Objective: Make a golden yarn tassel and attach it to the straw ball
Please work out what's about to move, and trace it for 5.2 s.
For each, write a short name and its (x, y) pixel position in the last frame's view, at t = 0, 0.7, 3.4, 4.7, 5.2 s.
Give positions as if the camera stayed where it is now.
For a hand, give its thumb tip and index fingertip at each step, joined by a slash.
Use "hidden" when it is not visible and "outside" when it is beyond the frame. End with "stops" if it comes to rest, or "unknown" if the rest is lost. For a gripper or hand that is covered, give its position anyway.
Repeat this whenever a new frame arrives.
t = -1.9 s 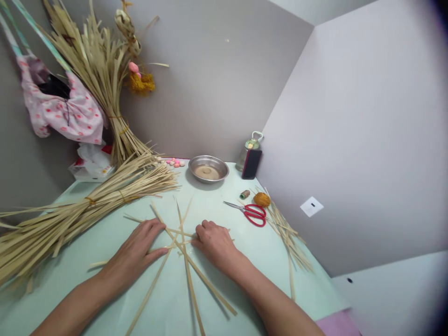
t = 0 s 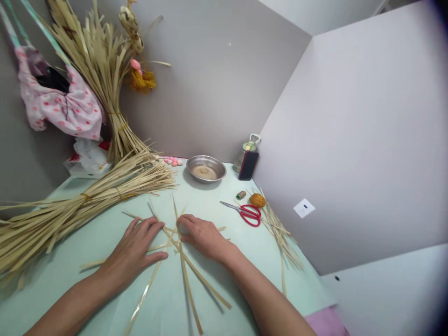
left hand: (165, 250)/(165, 226) (165, 250)/(164, 230) (157, 247)/(165, 228) (161, 245)/(165, 228) (158, 248)/(163, 228)
right hand: (184, 239)/(175, 222) (182, 239)/(177, 227) (233, 278)/(224, 283) (209, 209)/(205, 211) (199, 218)/(194, 221)

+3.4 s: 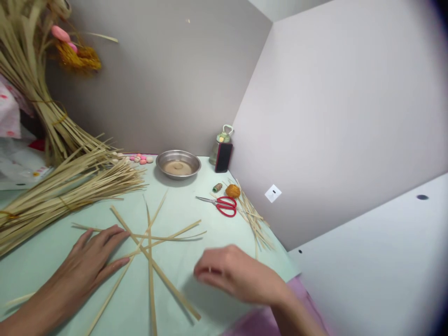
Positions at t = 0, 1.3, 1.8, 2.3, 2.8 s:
right hand: (201, 277)/(193, 283) (177, 207)/(173, 210) (166, 218)/(162, 222) (184, 198)/(179, 202) (203, 185)/(196, 190)

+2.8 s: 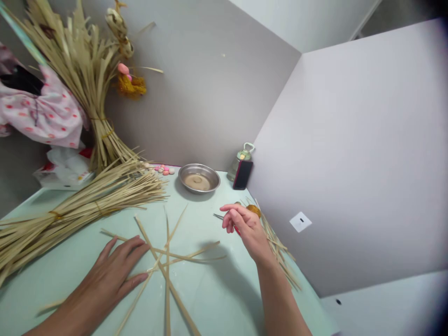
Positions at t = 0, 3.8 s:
white paper tissue: (68, 162) (186, 270)
right hand: (231, 208)/(221, 211) (203, 278)/(195, 253)

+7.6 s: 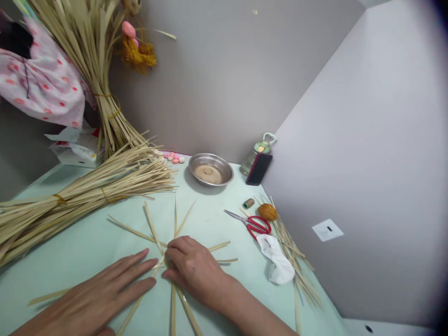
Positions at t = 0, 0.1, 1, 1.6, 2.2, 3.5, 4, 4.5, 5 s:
right hand: (163, 278)/(167, 264) (161, 280)/(167, 265) (164, 277)/(168, 264) (164, 276)/(167, 258) (164, 275)/(168, 262) (175, 258)/(167, 261) (217, 240)/(214, 245) (213, 262)/(215, 256) (215, 262)/(220, 275)

